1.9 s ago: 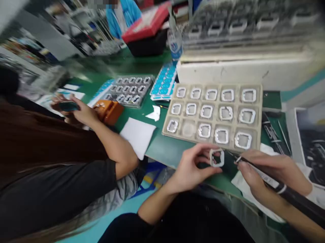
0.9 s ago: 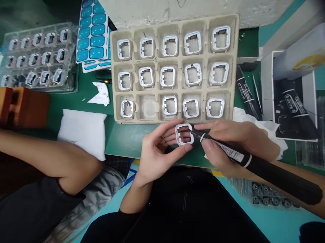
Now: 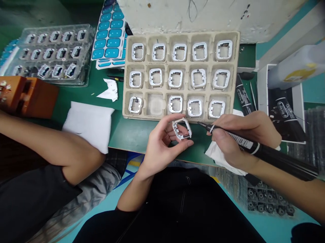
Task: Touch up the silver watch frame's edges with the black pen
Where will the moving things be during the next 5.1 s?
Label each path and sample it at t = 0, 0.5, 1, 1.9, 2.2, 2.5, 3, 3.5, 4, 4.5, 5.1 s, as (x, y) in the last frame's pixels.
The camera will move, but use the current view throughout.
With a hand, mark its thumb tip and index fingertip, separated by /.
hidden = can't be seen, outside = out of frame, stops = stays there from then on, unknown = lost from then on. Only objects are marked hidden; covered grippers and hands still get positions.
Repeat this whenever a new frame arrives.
silver watch frame: (182, 130) (185, 130) (182, 130) (186, 134) stops
black marker pen: (258, 149) (261, 151) (262, 149) (239, 155) (239, 158) (238, 162) (235, 163) (231, 165) (232, 163) (232, 162) (241, 159)
left hand: (197, 144)/(184, 118) (193, 141)/(188, 119) (189, 143)/(182, 121) (196, 143)/(188, 124) (194, 143)/(188, 126) (192, 142)/(188, 126) (193, 143)/(189, 126) (193, 142)/(189, 128) (194, 142)/(189, 130) (194, 142)/(190, 130) (201, 151)/(188, 129)
right hand: (210, 132)/(214, 142) (210, 136)/(219, 138) (213, 133)/(213, 139) (194, 134)/(200, 144) unknown

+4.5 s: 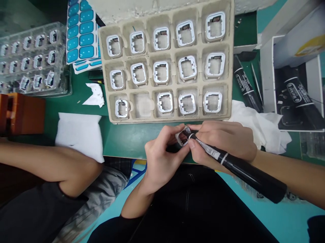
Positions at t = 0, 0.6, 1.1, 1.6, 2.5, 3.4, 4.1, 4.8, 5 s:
black marker pen: (234, 164) (245, 159) (244, 159) (244, 159) (238, 166) (241, 165) (239, 163) stops
left hand: (191, 142)/(184, 129) (198, 152)/(182, 129) (199, 153)/(183, 128) (196, 144)/(186, 127) (191, 141)/(186, 124) (191, 142)/(182, 120) (191, 141)/(183, 125) stops

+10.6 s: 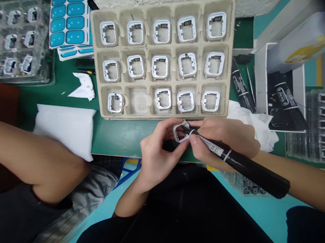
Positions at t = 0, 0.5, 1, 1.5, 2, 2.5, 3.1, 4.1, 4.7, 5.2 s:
black marker pen: (236, 160) (236, 160) (234, 160) (238, 162) (240, 162) (249, 157) (243, 151) (234, 166) (232, 167) (231, 166)
left hand: (189, 139)/(182, 123) (188, 139)/(182, 122) (189, 140)/(182, 123) (193, 140)/(180, 122) (195, 144)/(181, 122) (193, 144)/(178, 123) (191, 145)/(176, 122) (190, 140)/(185, 122) stops
right hand: (194, 136)/(196, 145) (194, 136)/(194, 144) (193, 135)/(194, 144) (194, 136)/(199, 146) (193, 139)/(199, 147) (199, 132)/(209, 139) (200, 130)/(206, 134) (191, 141)/(198, 148) (190, 138)/(199, 148) (190, 137)/(200, 148)

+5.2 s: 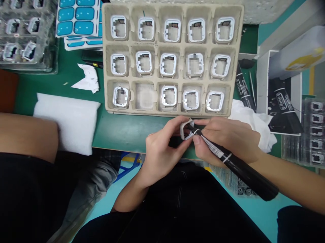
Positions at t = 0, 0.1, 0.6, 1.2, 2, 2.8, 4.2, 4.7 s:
black marker pen: (233, 163) (233, 162) (234, 163) (232, 161) (240, 157) (247, 136) (252, 127) (249, 127)
left hand: (191, 137)/(189, 121) (191, 137)/(189, 121) (192, 138)/(189, 120) (190, 137)/(190, 121) (193, 138)/(189, 120) (195, 141)/(188, 120) (197, 149)/(188, 123) (196, 149)/(189, 123)
right hand: (194, 134)/(203, 146) (195, 135)/(203, 146) (195, 134)/(203, 146) (196, 134)/(202, 146) (197, 137)/(201, 144) (200, 127)/(208, 130) (200, 124)/(212, 128) (197, 127)/(210, 131)

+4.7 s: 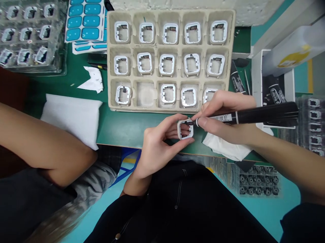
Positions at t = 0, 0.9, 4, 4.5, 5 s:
left hand: (195, 143)/(188, 118) (196, 142)/(188, 118) (201, 142)/(193, 116) (203, 143)/(193, 116) (198, 141)/(191, 119)

